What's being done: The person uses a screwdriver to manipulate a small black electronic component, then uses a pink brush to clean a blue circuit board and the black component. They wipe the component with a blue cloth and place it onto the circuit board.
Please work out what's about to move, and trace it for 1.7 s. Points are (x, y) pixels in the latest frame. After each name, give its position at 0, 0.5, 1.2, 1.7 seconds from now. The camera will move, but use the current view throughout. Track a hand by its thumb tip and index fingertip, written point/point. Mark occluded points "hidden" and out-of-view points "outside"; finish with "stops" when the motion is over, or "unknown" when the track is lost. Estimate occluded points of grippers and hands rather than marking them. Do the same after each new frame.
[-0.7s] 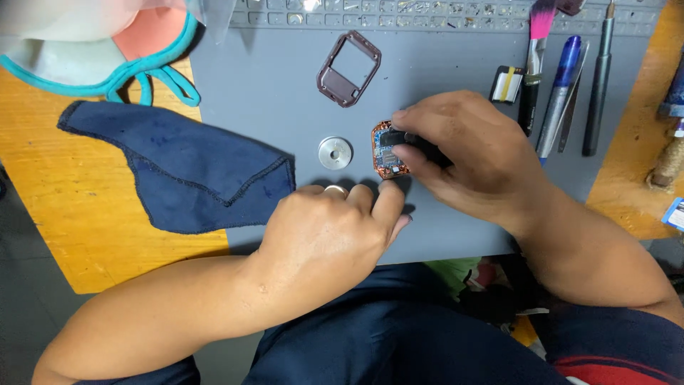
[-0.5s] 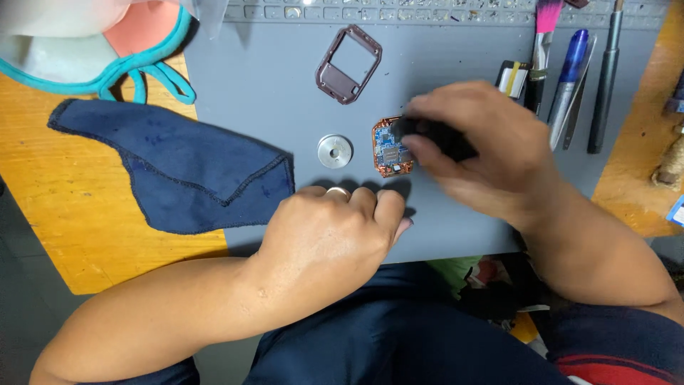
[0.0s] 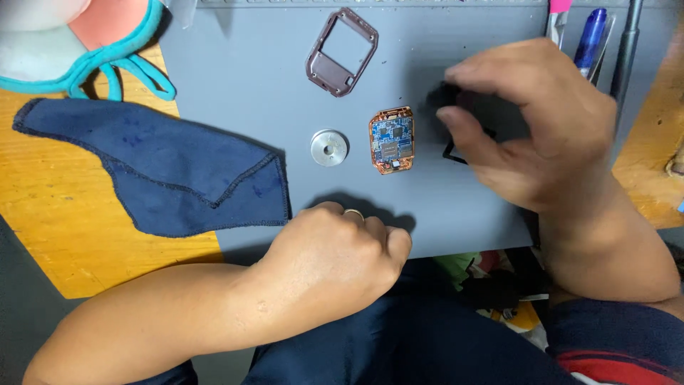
small black electronic component: (462, 120) (431, 141) (417, 136) (422, 118)
left hand: (363, 245)/(366, 261) (373, 225)/(378, 248) (370, 207)/(381, 221) (375, 208)/(381, 223)
right hand: (446, 98)/(459, 75) (405, 137)/(402, 114) (395, 134)/(397, 115) (400, 133)/(404, 126)

